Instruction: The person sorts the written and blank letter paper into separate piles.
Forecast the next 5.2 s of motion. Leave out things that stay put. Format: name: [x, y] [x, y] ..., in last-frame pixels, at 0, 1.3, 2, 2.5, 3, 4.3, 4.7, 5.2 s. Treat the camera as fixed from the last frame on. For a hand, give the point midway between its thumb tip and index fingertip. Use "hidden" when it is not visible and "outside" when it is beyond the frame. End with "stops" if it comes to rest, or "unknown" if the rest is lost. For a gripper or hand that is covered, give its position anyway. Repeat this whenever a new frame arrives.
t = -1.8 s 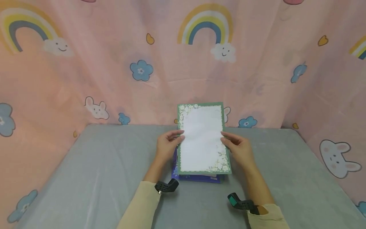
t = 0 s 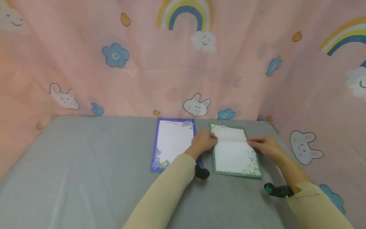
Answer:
left hand: [222, 139] [223, 136] [222, 137] [222, 137] [218, 134] [164, 133] stops
right hand: [252, 140] [251, 137] [249, 138] [249, 139] [245, 133] [202, 132] [200, 137] [199, 138]

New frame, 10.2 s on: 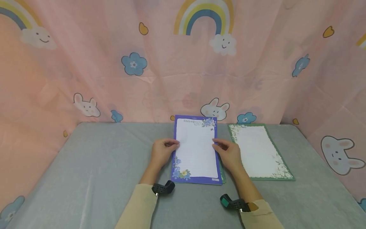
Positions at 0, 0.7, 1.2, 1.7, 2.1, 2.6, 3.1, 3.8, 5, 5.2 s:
purple floral-bordered letter paper: [196, 148] [198, 150] [195, 148] [185, 139] [164, 138] [154, 148] [150, 149] stops
left hand: [183, 144] [184, 144] [182, 140] [169, 129] [148, 126] [139, 133] [136, 136] [138, 143] stops
right hand: [218, 142] [220, 142] [220, 138] [215, 131] [194, 138] [179, 149] [175, 153] [172, 154] [173, 147] [173, 146]

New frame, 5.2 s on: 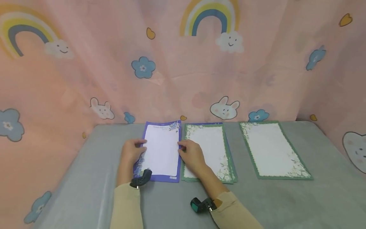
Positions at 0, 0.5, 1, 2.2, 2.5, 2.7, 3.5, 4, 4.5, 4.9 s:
left hand: [151, 144] [152, 144] [152, 144] [172, 135] [184, 137] [187, 140] [198, 143] stops
right hand: [183, 146] [183, 146] [183, 146] [213, 125] [225, 131] [226, 136] [230, 140] [231, 141] [231, 139] [232, 138]

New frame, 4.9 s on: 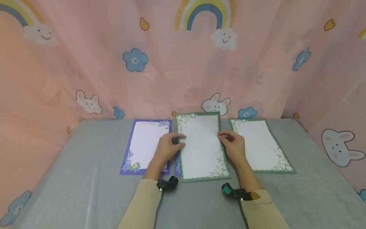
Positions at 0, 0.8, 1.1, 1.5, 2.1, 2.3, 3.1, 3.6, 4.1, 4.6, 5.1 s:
green floral-bordered letter paper: [201, 146] [197, 142] [198, 140] [198, 140] [199, 139] [199, 140] [204, 142] [220, 141] [245, 146] [255, 147] [258, 146]
left hand: [190, 140] [188, 135] [191, 137] [190, 136] [189, 134] [189, 133] [197, 130] [208, 125] [230, 131] [240, 136] [242, 136]
right hand: [223, 134] [217, 135] [220, 134] [220, 134] [222, 133] [222, 134] [224, 131] [239, 124] [259, 126] [269, 130] [272, 132]

